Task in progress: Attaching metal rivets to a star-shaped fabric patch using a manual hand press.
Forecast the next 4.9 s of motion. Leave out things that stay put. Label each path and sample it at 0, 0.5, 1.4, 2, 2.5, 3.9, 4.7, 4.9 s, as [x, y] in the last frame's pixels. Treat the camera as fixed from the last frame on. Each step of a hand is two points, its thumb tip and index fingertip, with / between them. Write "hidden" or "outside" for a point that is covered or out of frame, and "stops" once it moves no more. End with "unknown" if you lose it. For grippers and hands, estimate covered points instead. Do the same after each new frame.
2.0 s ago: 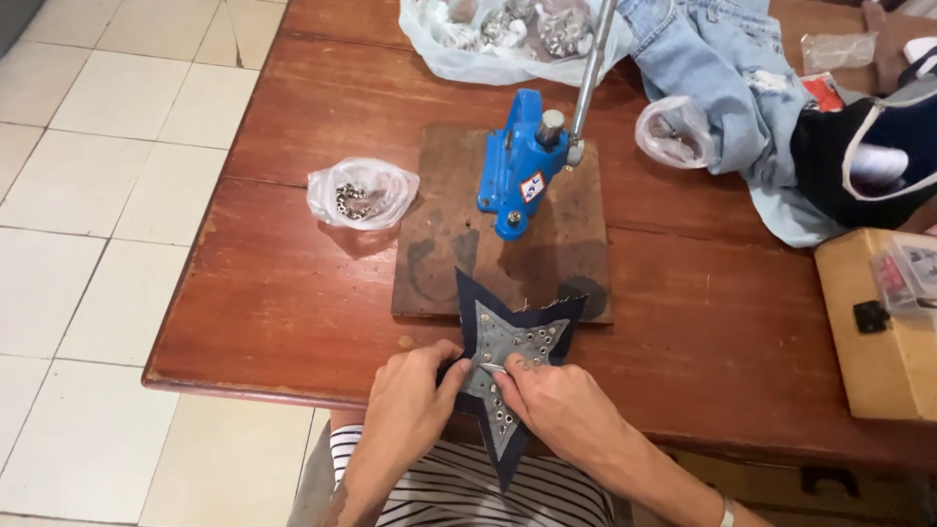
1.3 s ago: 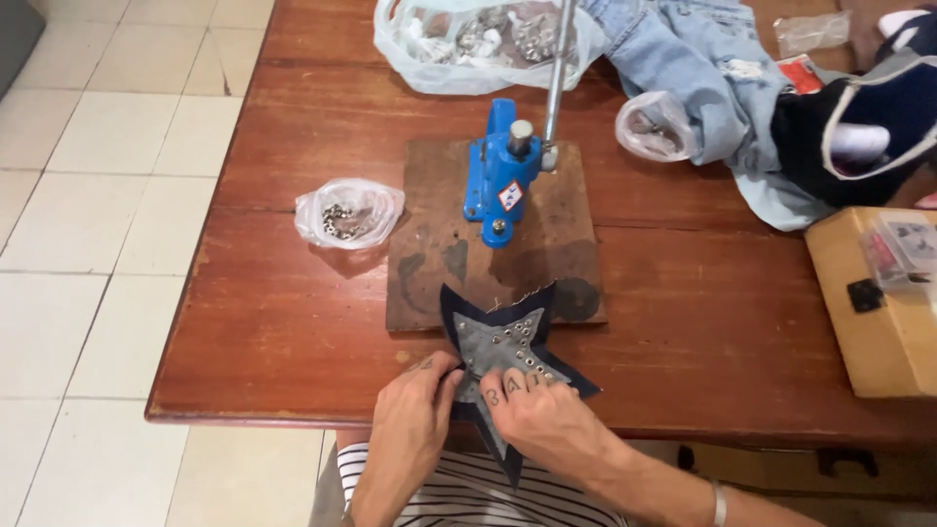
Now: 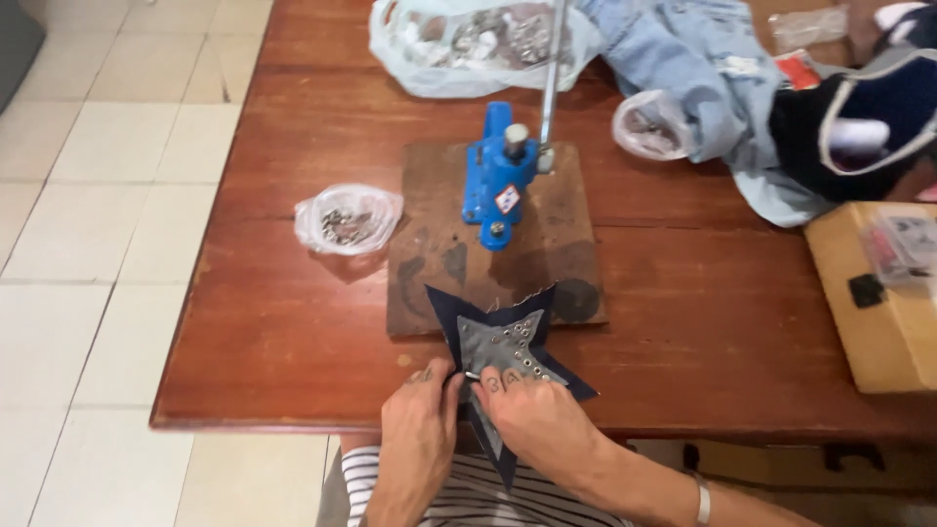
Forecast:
star-shaped denim patch: [499, 362] [493, 337] [481, 395] [468, 380] [455, 394] [460, 377] [479, 386] [492, 380]
purple thread snips: [474, 376] [549, 349] [700, 293] stops
left hand: [458, 377]/[453, 384] [463, 379]/[460, 385] [432, 389]/[474, 408] [430, 347]/[428, 345] [423, 347]/[415, 351] [420, 352]/[417, 349] [445, 352]/[445, 346] [466, 333]/[463, 328]
right hand: [475, 384]/[499, 388] [495, 385]/[499, 373] [509, 382]/[519, 351] [495, 325]/[504, 300] [333, 206]/[337, 208] [480, 257]/[486, 235] [499, 310]/[490, 280] [494, 344]/[487, 312]

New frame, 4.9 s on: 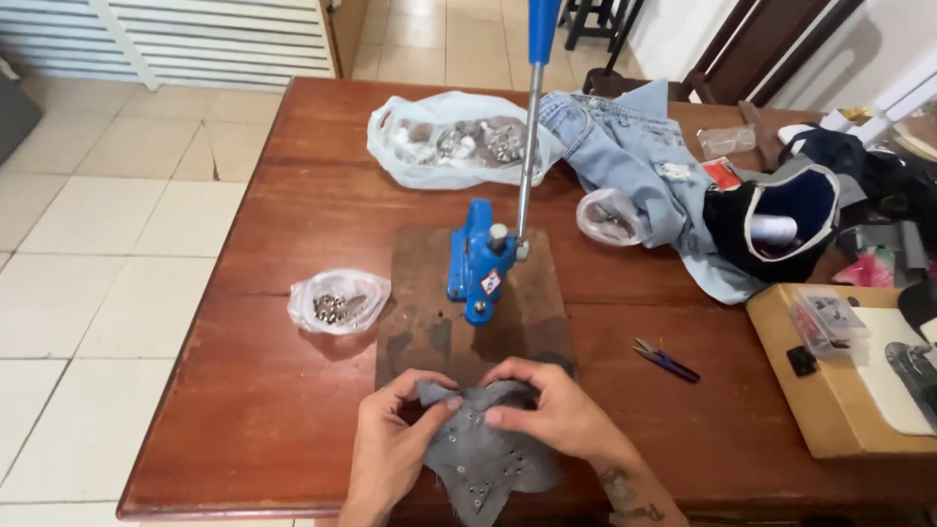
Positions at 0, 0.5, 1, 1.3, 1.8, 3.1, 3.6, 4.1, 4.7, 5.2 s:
star-shaped denim patch: [485, 446] [499, 365] [498, 342] [494, 346] [501, 349] [509, 343] [506, 340] [514, 337] [513, 340] [491, 334]
press lever with blue grip: [536, 95] [536, 95] [536, 95] [536, 95] [536, 95] [555, 143] [576, 364] [539, 354] [542, 97] [542, 97]
left hand: [459, 400]/[455, 395] [469, 320]/[465, 313] [473, 291]/[459, 286] [471, 300]/[455, 290] [477, 306]/[469, 288] [495, 317]/[487, 300] [494, 311]/[489, 299] [499, 307]/[491, 291] [492, 320]/[488, 294] [467, 292]/[469, 310]
right hand: [485, 410]/[478, 379] [500, 303]/[502, 302] [483, 293]/[494, 270] [480, 307]/[494, 279] [484, 305]/[495, 272] outside [576, 459]/[586, 464] [536, 416]/[534, 475] [604, 105]/[572, 87] [503, 303]/[501, 288]

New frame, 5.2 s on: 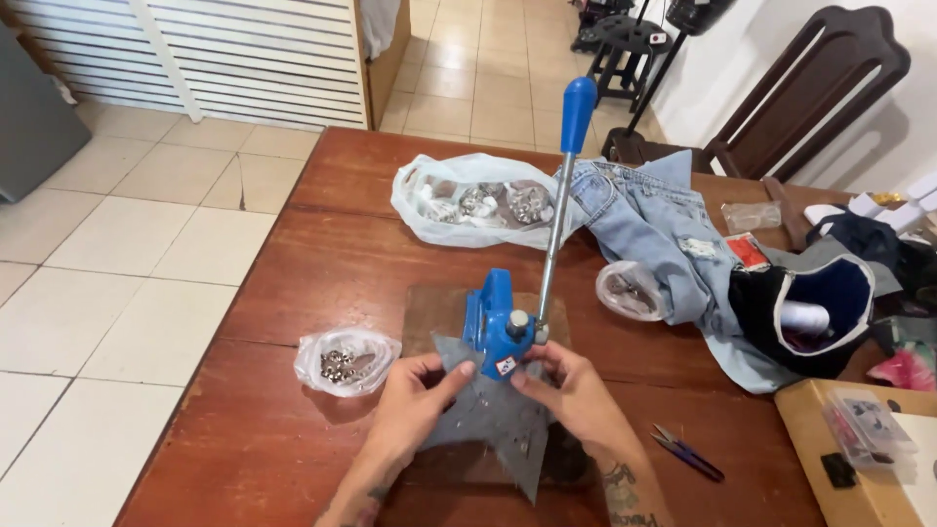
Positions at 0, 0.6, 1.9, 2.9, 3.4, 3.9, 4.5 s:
star-shaped denim patch: [495, 411] [498, 512] outside outside outside [509, 505] [515, 419]
left hand: [472, 364]/[474, 384] [456, 487]/[430, 506] [454, 497]/[427, 518] [454, 501]/[410, 521] [470, 471]/[477, 469] [480, 444]/[482, 462] [479, 371]/[467, 402]
right hand: [509, 378]/[509, 360] [502, 436]/[510, 422] [373, 394]/[378, 397] [491, 382]/[496, 375] [482, 486]/[476, 451] [501, 463]/[504, 442] [495, 364]/[492, 350]

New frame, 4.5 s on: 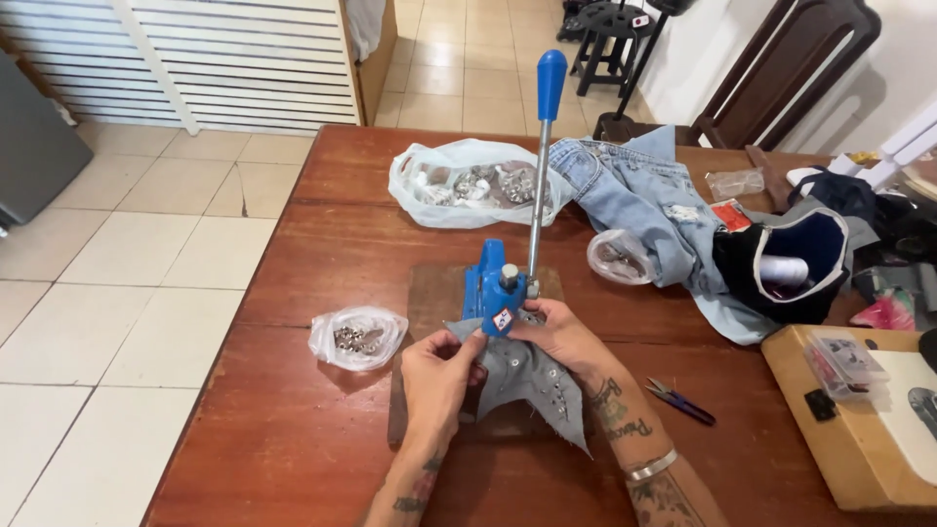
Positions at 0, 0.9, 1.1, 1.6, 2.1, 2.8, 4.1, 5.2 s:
left hand: [482, 331]/[473, 358] [472, 338]/[433, 313] [496, 342]/[491, 318] [496, 350]/[496, 335] [494, 355]/[491, 342] stops
right hand: [497, 325]/[494, 315] [487, 344]/[491, 325] [487, 343]/[491, 325] [493, 342]/[494, 318] [495, 350]/[499, 312] [553, 43]/[554, 30] [547, 287]/[557, 276] [517, 345]/[516, 337]

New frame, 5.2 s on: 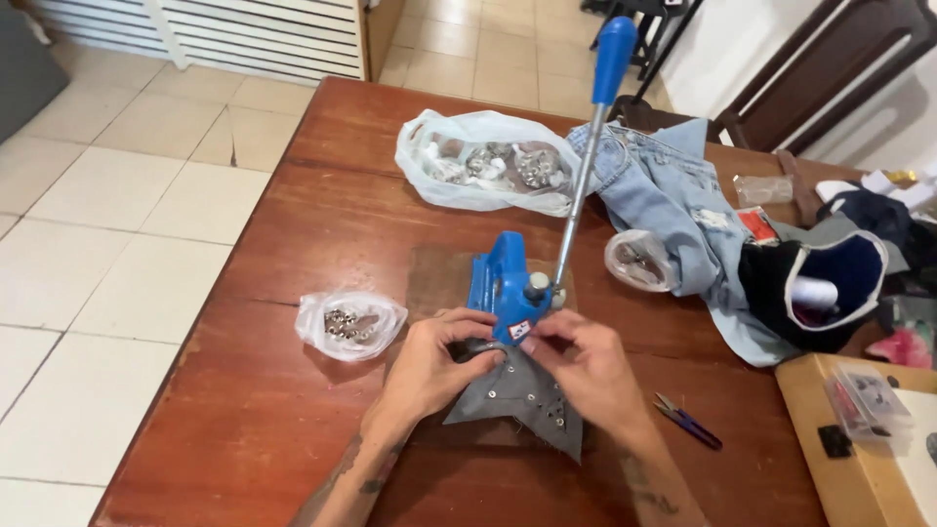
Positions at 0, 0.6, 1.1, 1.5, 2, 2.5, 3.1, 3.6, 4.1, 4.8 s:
star-shaped denim patch: [518, 389] [504, 390] [502, 390] [506, 391] [508, 392] [507, 393] [506, 390] [486, 375] [502, 379] [501, 381]
press lever with blue grip: [593, 135] [593, 135] [593, 135] [593, 135] [593, 135] [593, 135] [614, 206] [564, 390] [551, 426] [594, 148]
left hand: [500, 357]/[497, 340] [502, 353]/[503, 343] [499, 353]/[499, 342] [500, 363]/[498, 343] [499, 367]/[498, 345] [497, 374]/[497, 326] [783, 61]/[749, 129] outside outside outside/[659, 42]
right hand: [524, 347]/[523, 338] [506, 344]/[504, 332] [509, 349]/[508, 343] [497, 346]/[497, 335] [494, 352]/[501, 343] [496, 349]/[508, 347] [499, 345]/[529, 345] [497, 353]/[512, 335] [507, 349]/[519, 339] [525, 341]/[523, 307]

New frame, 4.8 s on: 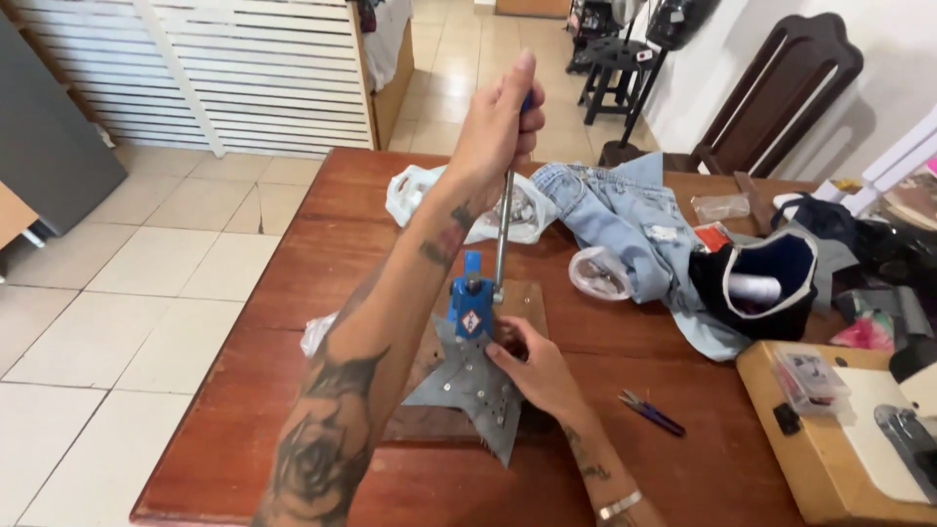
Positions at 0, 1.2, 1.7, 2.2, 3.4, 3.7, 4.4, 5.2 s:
star-shaped denim patch: [474, 385] [452, 431] [442, 429] [427, 445] [399, 496] [411, 490] [406, 498] [445, 395]
left hand: [526, 58]/[532, 107] [457, 384]/[455, 396] [451, 399]/[440, 383] [429, 418]/[413, 395] [405, 465]/[391, 452] [403, 467]/[391, 455] [404, 472]/[394, 460] [461, 362]/[443, 340]
right hand: [488, 346]/[492, 323] [470, 405]/[472, 393] [467, 393]/[460, 385] [465, 407]/[462, 410] [343, 341]/[336, 340] [349, 353]/[341, 350] [469, 352]/[490, 341] [480, 353]/[478, 366]

